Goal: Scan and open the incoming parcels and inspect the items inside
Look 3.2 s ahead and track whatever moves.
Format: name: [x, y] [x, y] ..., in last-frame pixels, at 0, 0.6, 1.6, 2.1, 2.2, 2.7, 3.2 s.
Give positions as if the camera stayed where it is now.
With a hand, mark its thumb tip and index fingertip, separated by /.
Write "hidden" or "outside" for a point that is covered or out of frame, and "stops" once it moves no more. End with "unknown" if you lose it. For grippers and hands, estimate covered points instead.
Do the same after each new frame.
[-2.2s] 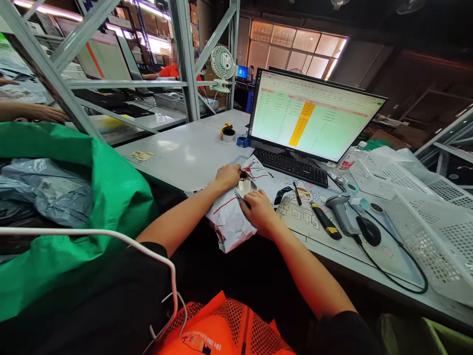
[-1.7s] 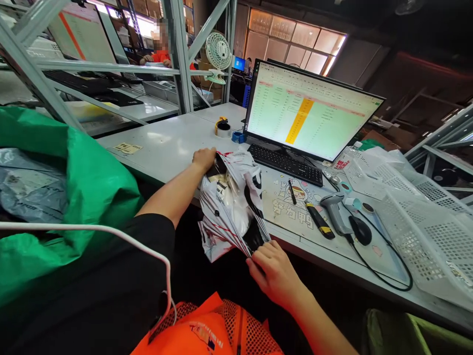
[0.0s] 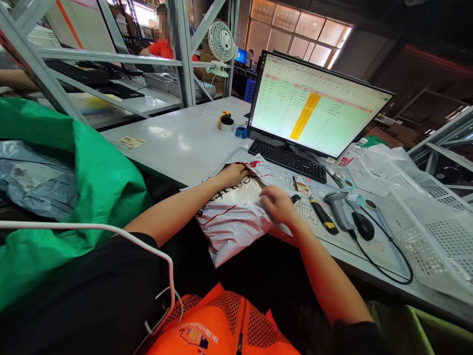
white plastic mailer bag: [233, 219] [236, 215] [229, 215] [233, 209] [233, 210] [230, 211] [233, 202]
black and yellow utility knife: [323, 216] [283, 203] [322, 217] stops
left hand: [248, 171]/[251, 171] [261, 167]/[264, 167] [247, 186]/[245, 177] [249, 180]/[250, 175] [250, 179]/[251, 174] [251, 171]/[252, 172] [238, 161]/[235, 160]
right hand: [269, 194]/[265, 193] [295, 205]/[288, 197] [258, 197]/[252, 193] [245, 196]/[242, 191] [245, 195]/[242, 190] [246, 202]/[246, 202] [245, 238]/[247, 243]

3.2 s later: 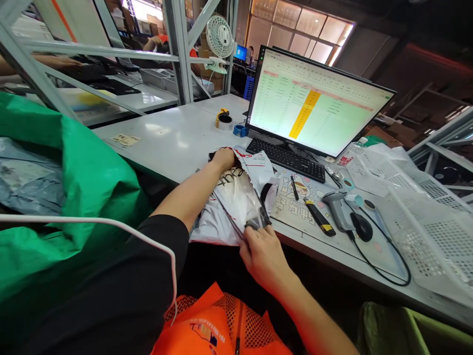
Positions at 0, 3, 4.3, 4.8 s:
yellow garments in clear bags: [238, 192] [225, 177] [217, 179] [205, 181]
left hand: [235, 160]/[232, 159] [245, 207]/[249, 198] [191, 162]/[191, 163] [241, 198]/[239, 183]
right hand: [241, 240]/[242, 244] [355, 232]/[354, 226] [335, 200]/[341, 197] [329, 210]/[340, 207]

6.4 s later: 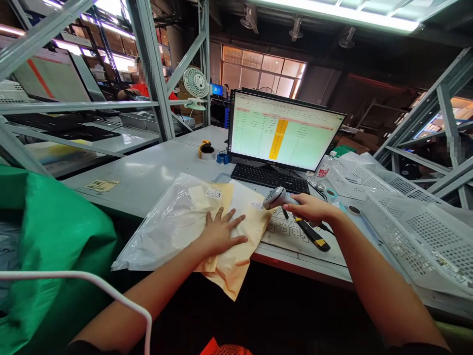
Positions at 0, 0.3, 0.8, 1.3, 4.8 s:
yellow garments in clear bags: [200, 229] [194, 228] [154, 215] [154, 213] hidden
gray barcode scanner: [281, 199] [290, 195] [315, 207] [319, 216] [319, 216]
left hand: [248, 238]/[245, 216] [241, 231]/[238, 213] [205, 201]/[194, 193] [206, 201]/[196, 194] unknown
right hand: [280, 208]/[288, 212] [290, 202]/[297, 205] [312, 207]/[320, 206] [283, 192]/[283, 187] [356, 229]/[362, 224]

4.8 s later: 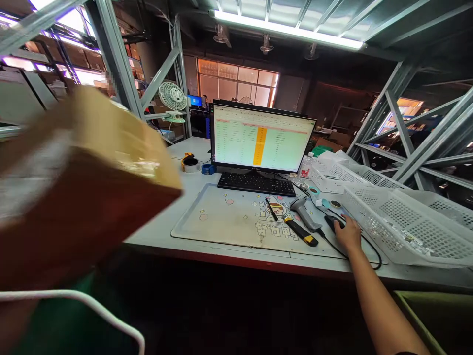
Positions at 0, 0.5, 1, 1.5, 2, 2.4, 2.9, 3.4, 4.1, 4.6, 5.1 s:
gray barcode scanner: [305, 212] [305, 212] [305, 212] [305, 212] [305, 212] [305, 212] [298, 210] [299, 203] [291, 216] [295, 209] [300, 210]
brown cardboard box: hidden [224, 246] [205, 230] [223, 217] [223, 219] [223, 218] [229, 221] [246, 217] [246, 217] [229, 220] [230, 220]

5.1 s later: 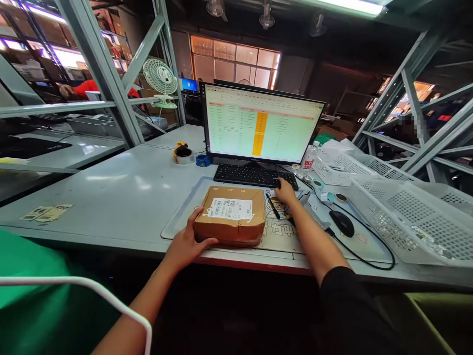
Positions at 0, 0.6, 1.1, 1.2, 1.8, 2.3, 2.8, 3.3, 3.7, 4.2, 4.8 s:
black and yellow utility knife: [288, 214] [292, 219] [295, 223] [295, 224] [289, 216] [283, 214] [286, 219] [287, 234] [293, 235] [297, 244] [280, 229]
brown cardboard box: [231, 216] [230, 215] [207, 196] [213, 197] [225, 210] [225, 209] [226, 211] [226, 214] [223, 217] [228, 237] [225, 214]
left hand: [215, 235]/[200, 208] [214, 233]/[201, 210] [171, 206]/[194, 205] [178, 204]/[199, 207] [210, 182]/[209, 187] [208, 170]/[206, 180] [217, 187]/[210, 188] [214, 191]/[207, 192] [202, 193]/[195, 189] [238, 257]/[236, 215] [214, 214]/[214, 178]
right hand: [278, 187]/[279, 179] [271, 184]/[274, 176] [296, 230]/[296, 219] [297, 231]/[296, 220] [285, 208]/[283, 194] [273, 203]/[267, 192] [278, 209]/[270, 198] [277, 223]/[270, 209] [287, 231]/[283, 217] [290, 238]/[292, 226] [270, 212]/[266, 197]

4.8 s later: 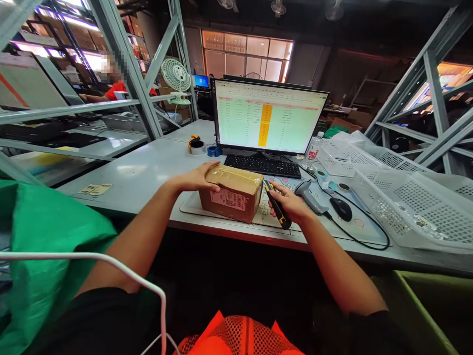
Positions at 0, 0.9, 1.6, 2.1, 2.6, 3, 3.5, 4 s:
black and yellow utility knife: [278, 206] [291, 210] [214, 170] [279, 186] [292, 201] [287, 208] hidden hidden
brown cardboard box: [231, 193] [234, 194] [236, 196] [239, 192] [238, 193] [237, 193] [242, 191] [236, 191]
left hand: [222, 191]/[222, 163] [218, 193]/[212, 167] [219, 198]/[220, 178] [222, 196]/[219, 173] [245, 194]/[241, 183] [242, 195]/[240, 189] [248, 188]/[242, 186] [227, 201]/[225, 208]
right hand: [269, 192]/[268, 181] [281, 196]/[283, 183] [230, 173]/[219, 172] [279, 188]/[272, 181] [294, 208]/[290, 197] [254, 176]/[254, 168] [242, 167]/[252, 174] [242, 168]/[253, 175]

